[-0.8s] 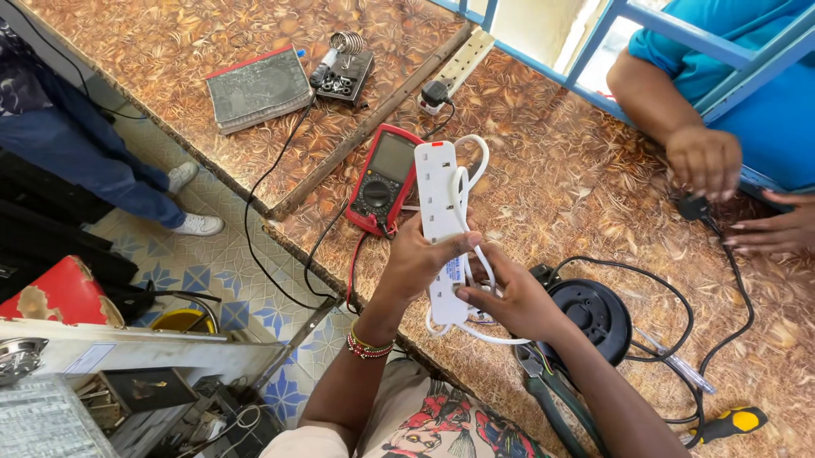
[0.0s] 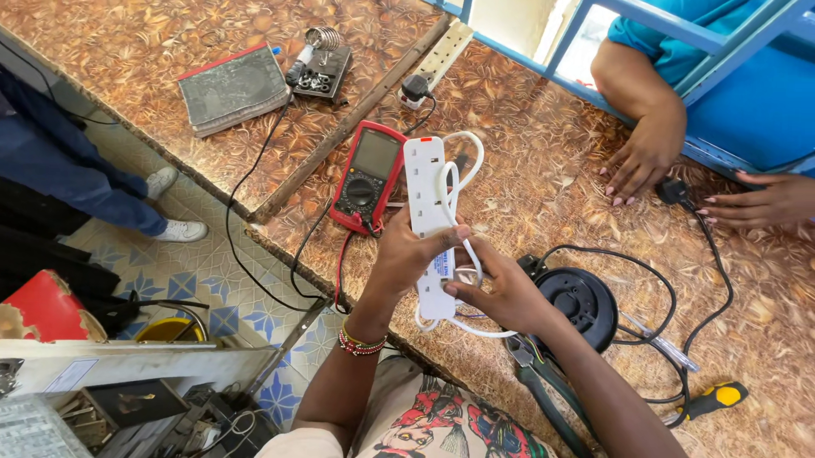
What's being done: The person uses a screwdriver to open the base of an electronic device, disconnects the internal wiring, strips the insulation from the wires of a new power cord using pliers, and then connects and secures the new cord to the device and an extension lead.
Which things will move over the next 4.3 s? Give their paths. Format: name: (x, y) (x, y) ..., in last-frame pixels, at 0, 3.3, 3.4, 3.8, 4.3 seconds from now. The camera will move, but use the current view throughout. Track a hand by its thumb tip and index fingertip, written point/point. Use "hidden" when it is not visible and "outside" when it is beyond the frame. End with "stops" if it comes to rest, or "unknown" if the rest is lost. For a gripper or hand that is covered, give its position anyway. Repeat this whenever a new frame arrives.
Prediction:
white power strip with cord: (430, 229) (258, 76) stops
round black kettle base: (574, 310) (574, 310) (574, 310) (574, 310) (560, 288)
left hand: (467, 241)/(450, 217) (212, 40)/(197, 21) (203, 39)/(190, 14) (518, 284)/(513, 248) (543, 285)/(536, 273)

